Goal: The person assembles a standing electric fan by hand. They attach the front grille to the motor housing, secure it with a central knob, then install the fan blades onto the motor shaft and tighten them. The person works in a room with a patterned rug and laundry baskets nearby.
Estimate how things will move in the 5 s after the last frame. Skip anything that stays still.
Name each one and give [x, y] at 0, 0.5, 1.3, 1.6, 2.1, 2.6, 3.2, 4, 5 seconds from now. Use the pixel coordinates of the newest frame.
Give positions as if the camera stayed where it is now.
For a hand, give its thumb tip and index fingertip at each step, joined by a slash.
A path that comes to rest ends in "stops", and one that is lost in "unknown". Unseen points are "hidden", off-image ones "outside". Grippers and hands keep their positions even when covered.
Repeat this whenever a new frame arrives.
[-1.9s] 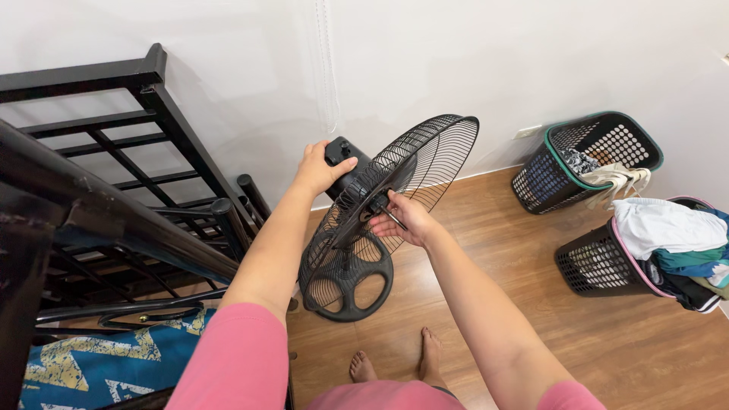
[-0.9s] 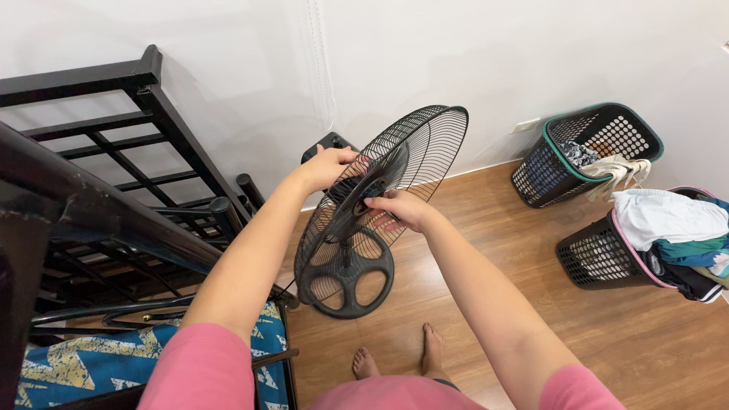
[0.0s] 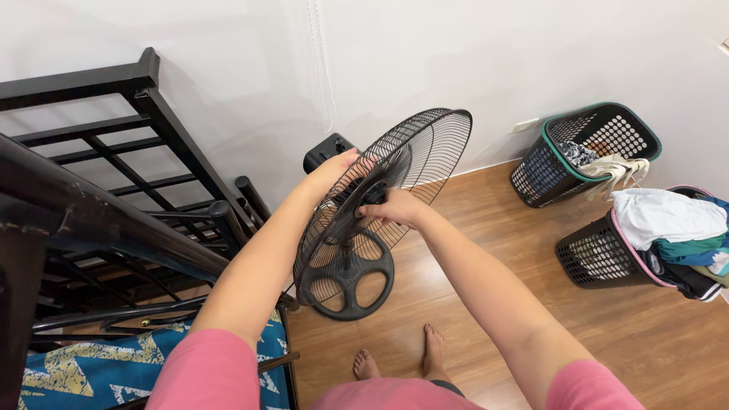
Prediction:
black pedestal fan stand with motor: [345, 186] [345, 186] [345, 186] [345, 186] [345, 186] [345, 186] [364, 187] [366, 180] [374, 182]
black wire rear fan grille: [383, 194] [382, 189] [380, 192] [380, 189] [380, 191] [379, 194] [398, 191] [399, 177] [391, 182]
left hand: [370, 165]/[367, 176] [364, 156]/[365, 164] [367, 162]/[370, 166] [365, 160]/[367, 164] [365, 159]/[365, 165] [368, 161]/[372, 158] [343, 160]/[344, 154] [335, 219]/[304, 191] [306, 223]/[288, 204]
right hand: [360, 212]/[369, 210] [359, 215]/[387, 186] [389, 185]/[380, 207] [394, 189]/[381, 209] [379, 186]/[377, 205] [395, 189]/[382, 210] [385, 212]/[393, 213] [382, 194]/[388, 194] [445, 94]/[444, 92]

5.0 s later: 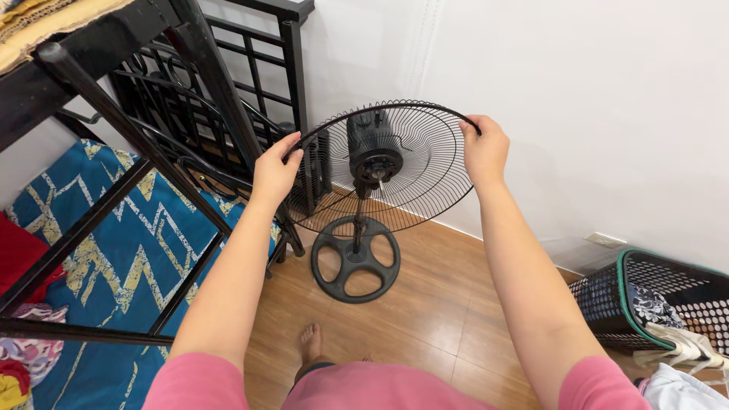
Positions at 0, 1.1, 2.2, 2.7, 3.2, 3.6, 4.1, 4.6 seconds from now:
black pedestal fan stand with motor: [374, 162] [373, 157] [374, 159] [356, 170] [355, 171] [358, 178] [357, 181] [357, 173]
black wire rear fan grille: [382, 165] [382, 156] [392, 156] [358, 175] [365, 176] [364, 188] [366, 186] [368, 180]
left hand: [301, 151]/[298, 132] [314, 158]/[309, 138] [328, 175]/[321, 154] [268, 165]/[268, 149] [271, 171]/[270, 158] [269, 167]/[270, 156] [272, 179]/[270, 166] [273, 164]/[275, 152]
right hand: [466, 123]/[468, 123] [468, 99]/[470, 95] [462, 107]/[479, 83] [450, 137]/[455, 135] [453, 137]/[456, 136] [454, 161]/[459, 162] [459, 152]/[459, 149] [458, 143]/[461, 141]

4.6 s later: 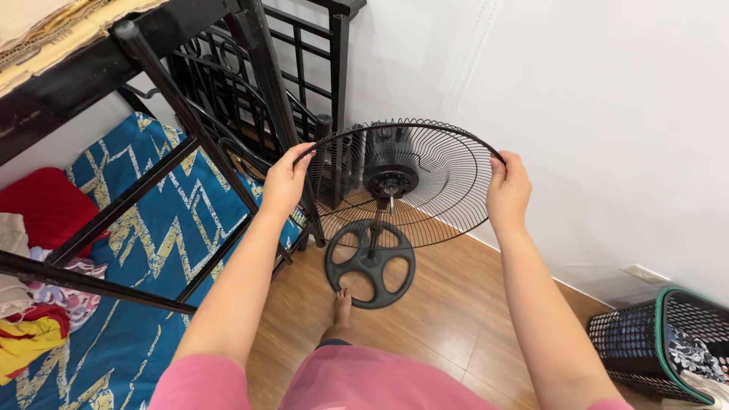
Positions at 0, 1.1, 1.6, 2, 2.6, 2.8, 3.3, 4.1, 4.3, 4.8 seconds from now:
black pedestal fan stand with motor: [390, 174] [386, 166] [371, 161] stops
translucent three-blade fan propeller: hidden hidden outside outside outside outside outside outside [78, 23] [208, 102]
left hand: [310, 155]/[313, 143] [322, 132]/[324, 121] [292, 136]/[282, 107] outside outside outside outside outside outside [167, 106]/[147, 97]
right hand: [496, 157]/[498, 155] [477, 130]/[478, 128] [406, 104]/[407, 92] outside outside outside outside outside [72, 3]/[25, 10] [209, 86]/[174, 96]

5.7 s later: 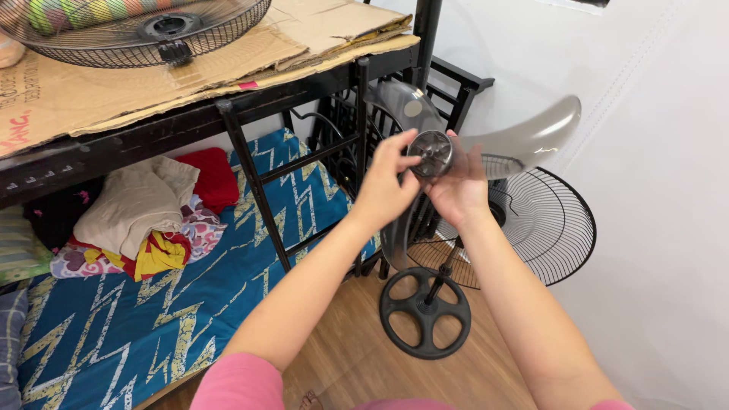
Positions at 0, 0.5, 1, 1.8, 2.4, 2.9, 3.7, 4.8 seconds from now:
translucent three-blade fan propeller: [431, 154] [442, 171] [363, 137] [314, 64] [359, 80] [487, 150] [493, 258] [499, 282]
small round black knob: [174, 52] [174, 52] [174, 52] [174, 52] [190, 70] [391, 106] [494, 237] [520, 236]
left hand: [415, 172]/[418, 134] [407, 167]/[400, 140] [312, 116]/[321, 96] [214, 58]/[201, 23] [207, 69]/[185, 47] [408, 133]/[397, 94] [496, 248]/[501, 227] [508, 236]/[529, 206]
right hand: [481, 139]/[447, 131] [472, 157]/[455, 147] [394, 136]/[398, 136] [304, 79]/[298, 74] [346, 94]/[343, 87] [483, 169]/[492, 157] [508, 271]/[515, 246] [479, 271]/[512, 280]

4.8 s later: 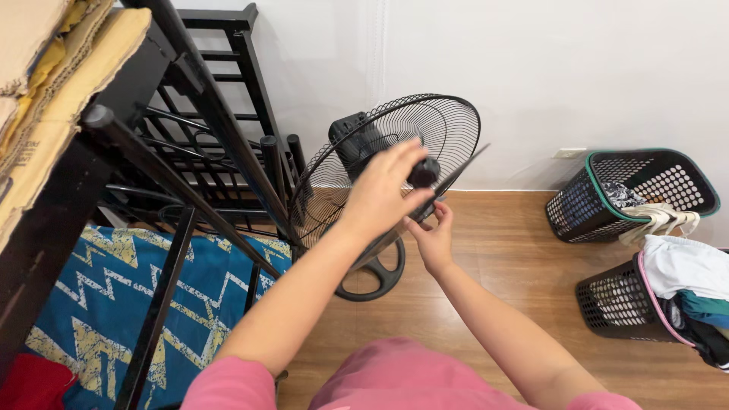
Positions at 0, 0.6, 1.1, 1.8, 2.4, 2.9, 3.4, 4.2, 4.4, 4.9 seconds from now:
black wire rear fan grille: [387, 171] [394, 166] [392, 163] [396, 158] [398, 159] [396, 161] [396, 159] [400, 167] stops
translucent three-blade fan propeller: [421, 207] [410, 203] [405, 194] [398, 180] [395, 183] [396, 179] [394, 184] [390, 186] stops
small round black knob: [424, 172] [377, 153] [375, 151] [382, 151] [441, 197] hidden hidden hidden hidden hidden
left hand: [431, 195]/[426, 153] [373, 174]/[372, 132] [363, 167]/[371, 127] [371, 166]/[376, 126] [372, 152]/[366, 149] [358, 142]/[383, 122] [366, 132]/[368, 115] [358, 133]/[358, 115] stops
right hand: [409, 222]/[436, 203] [394, 210]/[424, 194] [389, 203]/[421, 188] [380, 187]/[412, 170] [394, 171]/[410, 170] [382, 183]/[407, 173] [420, 176]/[385, 198] [401, 185]/[415, 182] [384, 191]/[407, 178] [401, 183]/[409, 188]

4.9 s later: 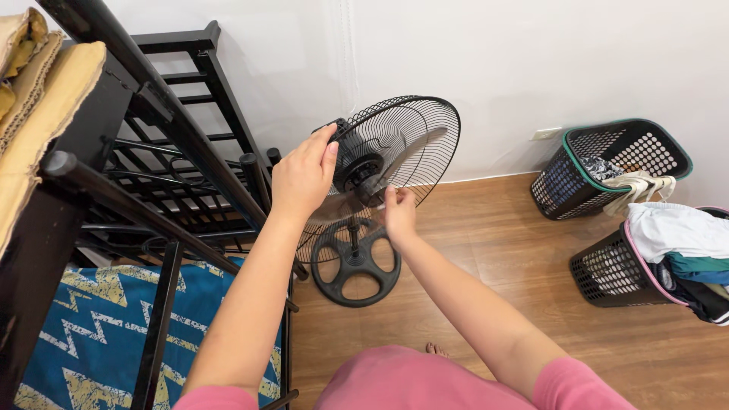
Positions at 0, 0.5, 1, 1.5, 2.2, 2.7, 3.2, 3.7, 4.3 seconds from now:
right hand: [386, 186]/[396, 189] [369, 199]/[393, 184] [397, 184]/[374, 213] [382, 188]/[395, 185] [395, 180]/[397, 188] [376, 189]/[376, 204] [369, 205]/[392, 179] [377, 192]/[398, 189] [370, 197]/[395, 188]

